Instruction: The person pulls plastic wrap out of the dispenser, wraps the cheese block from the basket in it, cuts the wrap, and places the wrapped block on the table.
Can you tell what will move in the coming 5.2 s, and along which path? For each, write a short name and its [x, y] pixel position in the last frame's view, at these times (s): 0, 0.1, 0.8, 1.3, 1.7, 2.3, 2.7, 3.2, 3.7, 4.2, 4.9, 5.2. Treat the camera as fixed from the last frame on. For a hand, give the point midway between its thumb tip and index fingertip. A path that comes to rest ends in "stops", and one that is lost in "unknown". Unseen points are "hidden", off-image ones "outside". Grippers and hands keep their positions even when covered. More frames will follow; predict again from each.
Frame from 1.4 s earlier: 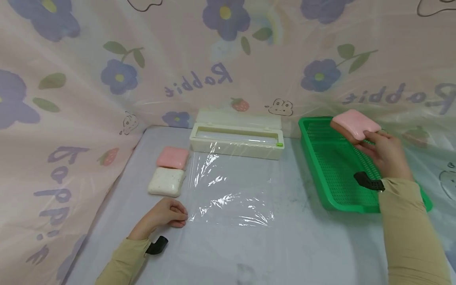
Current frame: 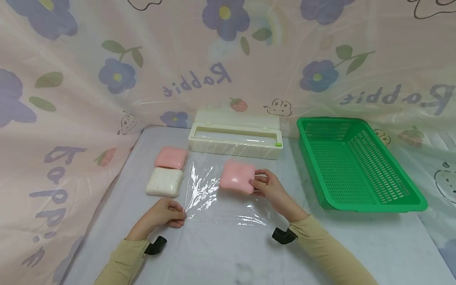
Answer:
pink and orange cheese block: [237, 177] [235, 180] [230, 188] stops
clear plastic wrap sheet: [230, 190] [230, 190] [230, 190] [230, 190] [230, 190] [230, 190] [230, 189] [230, 190] [230, 190] [231, 186] [232, 180] [232, 180]
right hand: [253, 178] [251, 181] [245, 188] [245, 188] [244, 187] [245, 187] [259, 192] [274, 223] [273, 225] [275, 210] [274, 192] [272, 193]

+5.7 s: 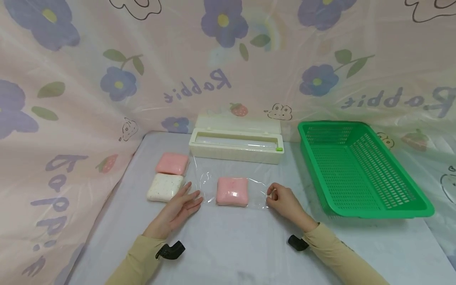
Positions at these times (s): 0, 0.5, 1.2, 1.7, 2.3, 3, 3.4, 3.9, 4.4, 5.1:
pink and orange cheese block: [232, 192] [232, 192] [233, 190] [232, 189] [232, 173] [234, 162] stops
clear plastic wrap sheet: [233, 185] [233, 185] [233, 184] [232, 182] [232, 170] [234, 162] stops
left hand: [193, 191] [203, 194] [231, 205] [229, 201] [226, 171] [226, 155] [219, 159] [208, 160] [205, 158] [209, 161]
right hand: [271, 199] [270, 192] [245, 206] [245, 198] [244, 169] [249, 156] [257, 160] [270, 160] [267, 160] [265, 162]

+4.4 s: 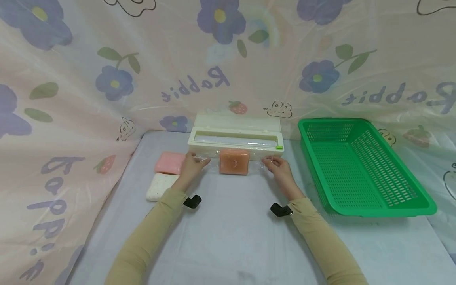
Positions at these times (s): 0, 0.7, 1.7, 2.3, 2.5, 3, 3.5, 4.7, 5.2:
small green cutter slider: [280, 147] [280, 147] [280, 147] [280, 147] [280, 147] [280, 147] [279, 147] [254, 145] [240, 144]
left hand: [204, 157] [208, 160] [243, 140] [279, 140] [281, 142] [283, 145] [283, 146] [257, 144] [243, 143]
right hand: [267, 159] [265, 160] [288, 152] [279, 147] stops

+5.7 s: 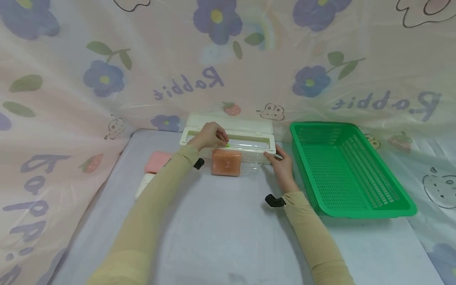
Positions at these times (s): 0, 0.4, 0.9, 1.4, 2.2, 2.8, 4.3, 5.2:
pink and orange cheese block: [227, 162] [227, 162] [227, 162] [227, 162] [227, 162] [227, 169] [230, 194] [231, 193]
clear plastic wrap sheet: [228, 163] [228, 163] [228, 163] [228, 163] [226, 164] [227, 169] [230, 194] [231, 196]
small green cutter slider: [226, 145] [195, 142] [189, 142] [185, 141] stops
left hand: [226, 143] [195, 141] [190, 141] [185, 140] [205, 161] [203, 166] [208, 199] [215, 186]
right hand: [272, 148] [273, 148] [272, 148] [273, 149] [250, 163] [255, 167] [255, 174] [254, 203]

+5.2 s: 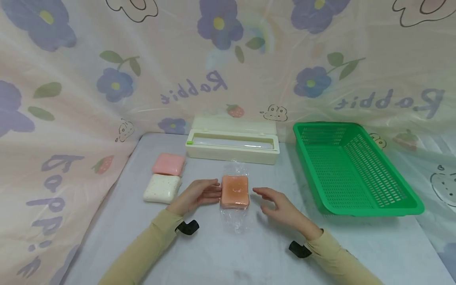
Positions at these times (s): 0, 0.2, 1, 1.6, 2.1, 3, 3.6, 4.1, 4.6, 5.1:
left hand: [220, 185] [224, 185] [226, 186] [226, 186] [227, 186] [226, 184] [226, 184] [229, 201] [219, 181] [224, 201]
right hand: [257, 201] [252, 209] [230, 219] [232, 201] [235, 188] [237, 206] [234, 203] [249, 180] [255, 191] [250, 178]

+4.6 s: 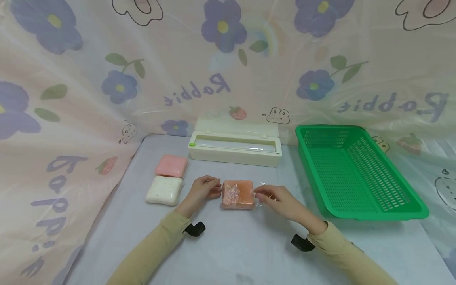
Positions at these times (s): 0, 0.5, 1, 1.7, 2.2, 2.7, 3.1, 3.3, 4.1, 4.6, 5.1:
left hand: [221, 183] [226, 203] [226, 184] [229, 187] [229, 190] [229, 190] [229, 191] [229, 191] [230, 190] [229, 192] [226, 188]
right hand: [257, 193] [253, 180] [255, 202] [243, 220] [226, 224] [229, 224] [231, 224] [231, 212] [241, 192] [243, 194] [236, 210]

